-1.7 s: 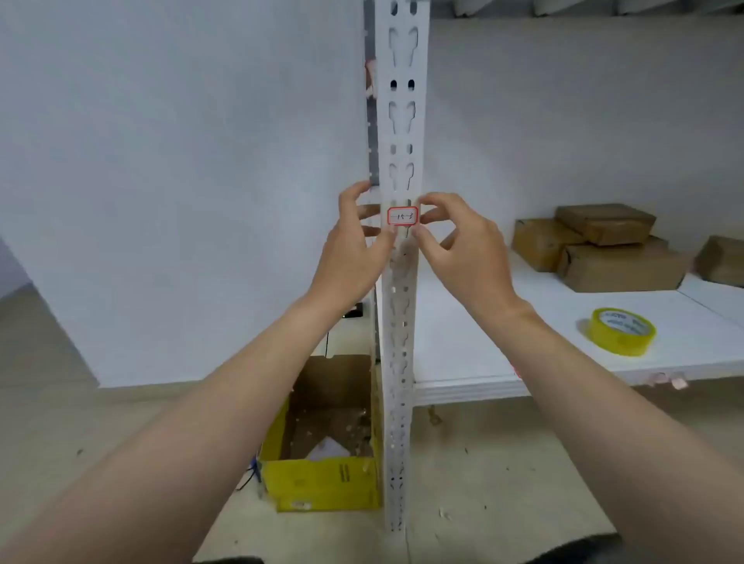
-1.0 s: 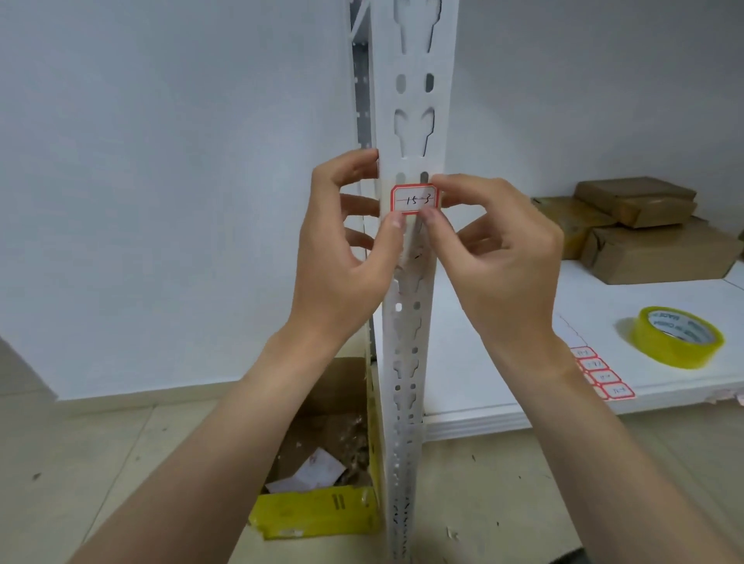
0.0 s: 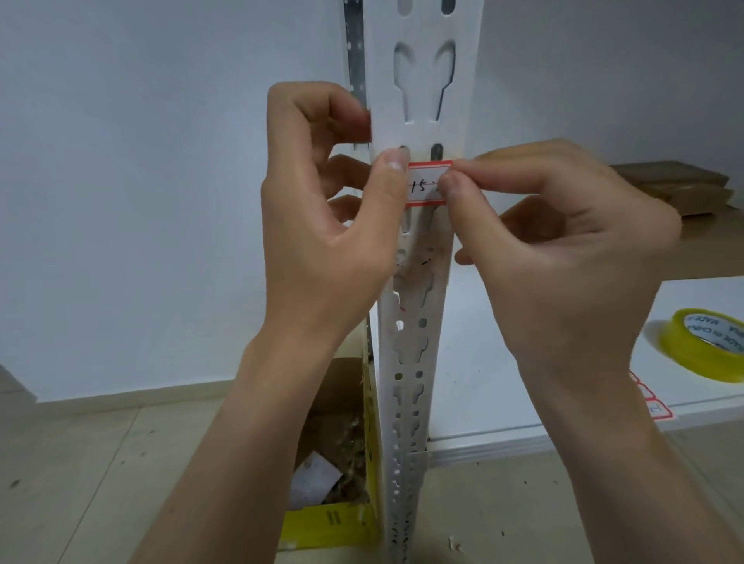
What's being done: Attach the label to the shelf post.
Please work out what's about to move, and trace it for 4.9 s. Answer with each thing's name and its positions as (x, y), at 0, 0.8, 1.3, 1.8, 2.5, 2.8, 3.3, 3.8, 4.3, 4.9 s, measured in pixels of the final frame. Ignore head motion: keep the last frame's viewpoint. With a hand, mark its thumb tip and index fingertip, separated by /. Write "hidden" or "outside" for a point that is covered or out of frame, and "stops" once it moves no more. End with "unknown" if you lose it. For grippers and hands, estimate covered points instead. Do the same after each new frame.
left hand: (390, 144)/(356, 119) (399, 160)/(361, 106) (404, 156)/(362, 104) (402, 157)/(360, 101) (399, 158)/(360, 104) (393, 156)/(362, 106) (389, 160)/(362, 106) (386, 165)/(363, 113) (391, 166)/(365, 113) (391, 160)/(365, 111)
right hand: (462, 171)/(463, 158) (469, 155)/(468, 156) (466, 153)/(468, 145) (457, 155)/(457, 156) (461, 157)/(457, 161) (469, 149)/(468, 158) (458, 149)/(454, 152) (457, 143)/(456, 147) (449, 152)/(441, 163) (444, 144)/(440, 156)

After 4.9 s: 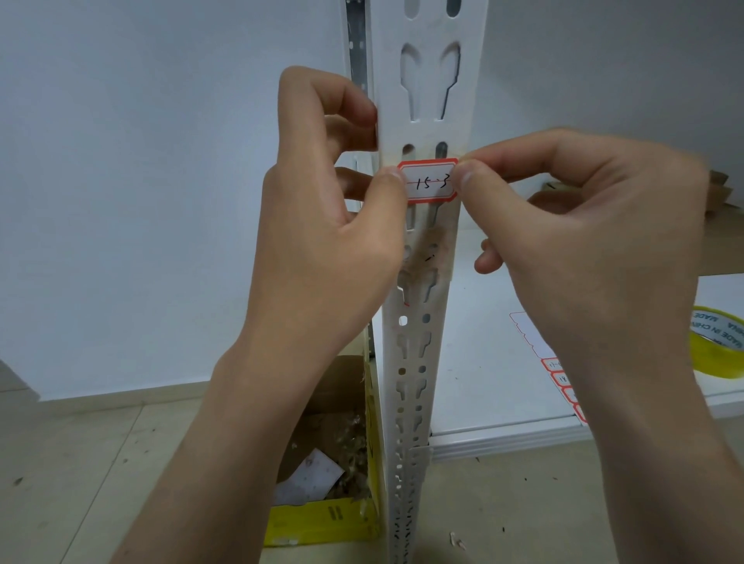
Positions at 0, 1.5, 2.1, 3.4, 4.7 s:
left hand: (396, 157)/(371, 109) (397, 153)/(375, 123) (408, 149)/(382, 128) stops
right hand: (448, 141)/(444, 153) (448, 145)/(449, 157) (469, 150)/(464, 160) (481, 151)/(476, 159) (457, 164)/(454, 175)

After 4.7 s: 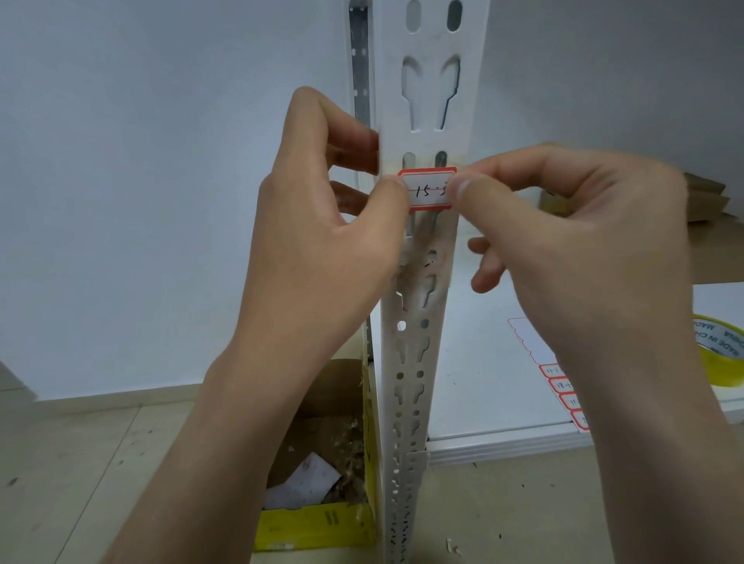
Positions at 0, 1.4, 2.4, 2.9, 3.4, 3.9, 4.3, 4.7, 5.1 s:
right hand: (456, 172)/(453, 183) (453, 169)/(450, 176) (440, 178)/(445, 195) (447, 153)/(449, 162) (468, 155)/(468, 166) (450, 146)/(447, 153) (467, 144)/(463, 150) (439, 170)/(436, 172) (455, 155)/(458, 147)

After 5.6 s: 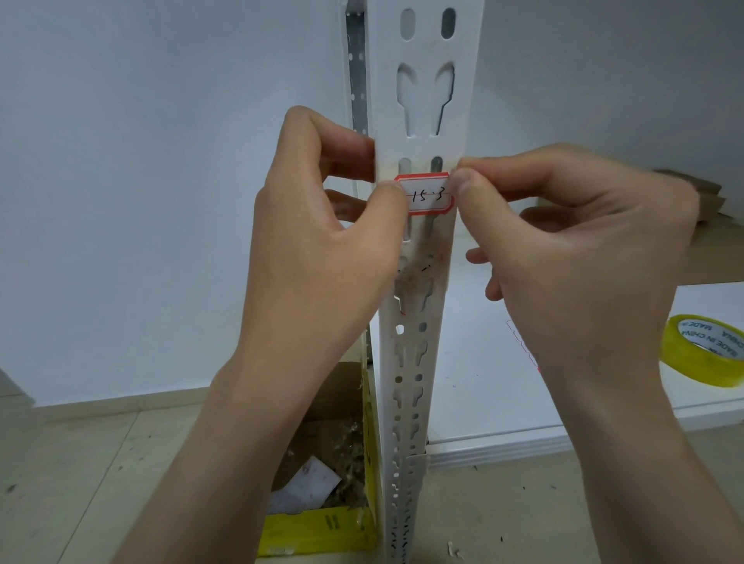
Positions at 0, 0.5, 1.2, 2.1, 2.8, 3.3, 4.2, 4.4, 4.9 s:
left hand: (412, 162)/(390, 141) (412, 162)/(386, 141) (412, 162)/(390, 142) (403, 165)/(378, 145) (408, 165)/(377, 140) (406, 164)/(382, 140) (396, 169)/(379, 152) (401, 168)/(383, 150) (401, 166)/(382, 145)
right hand: (465, 161)/(468, 157) (462, 167)/(469, 169) (445, 190)/(450, 193) (450, 180)/(451, 175) (444, 183)/(446, 171) (434, 189)/(432, 183) (466, 160)/(484, 138) (457, 165)/(473, 150) (474, 174)/(472, 172)

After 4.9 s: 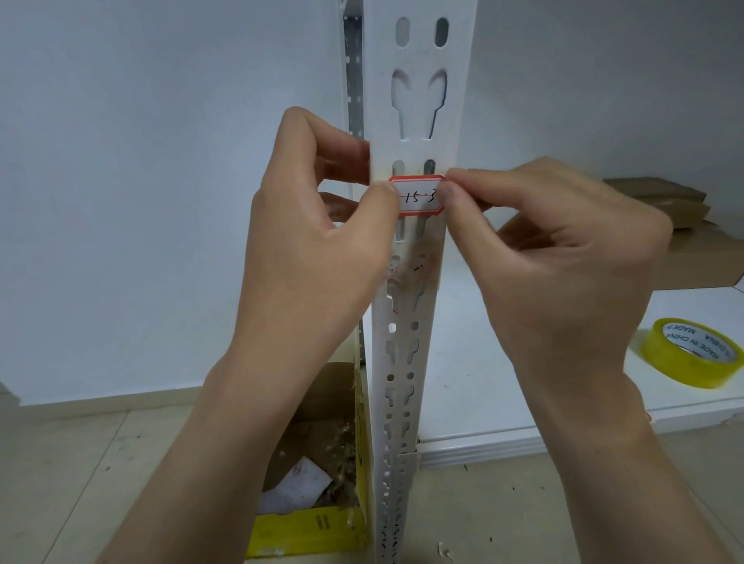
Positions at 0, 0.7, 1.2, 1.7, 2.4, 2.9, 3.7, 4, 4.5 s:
right hand: (467, 177)/(464, 175) (453, 178)/(453, 183) (454, 166)/(451, 176) (443, 178)/(441, 191) (467, 165)/(459, 169) (447, 164)/(448, 179) (463, 163)/(459, 179) (451, 162)/(445, 172) (437, 149)/(442, 165)

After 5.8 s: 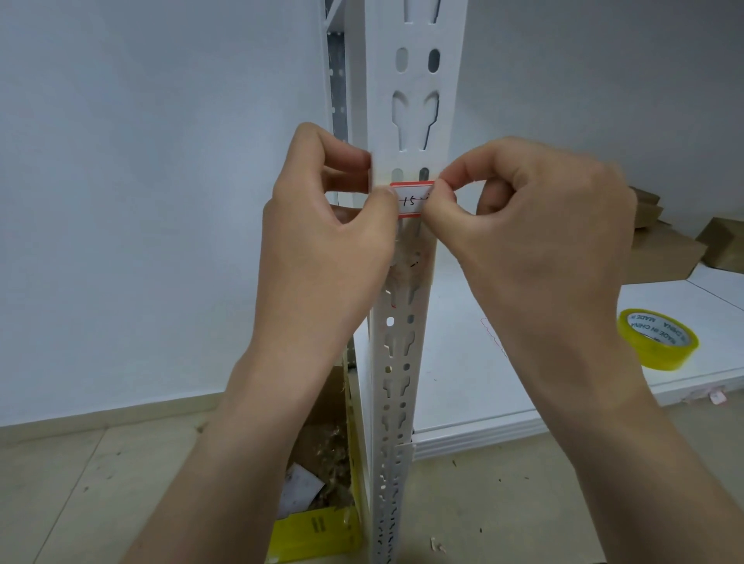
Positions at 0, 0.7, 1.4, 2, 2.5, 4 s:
right hand: (433, 168)/(442, 180) (444, 186)/(448, 201) (434, 171)/(437, 182) (424, 170)/(436, 183) (427, 174)/(437, 190) (438, 182)/(438, 190)

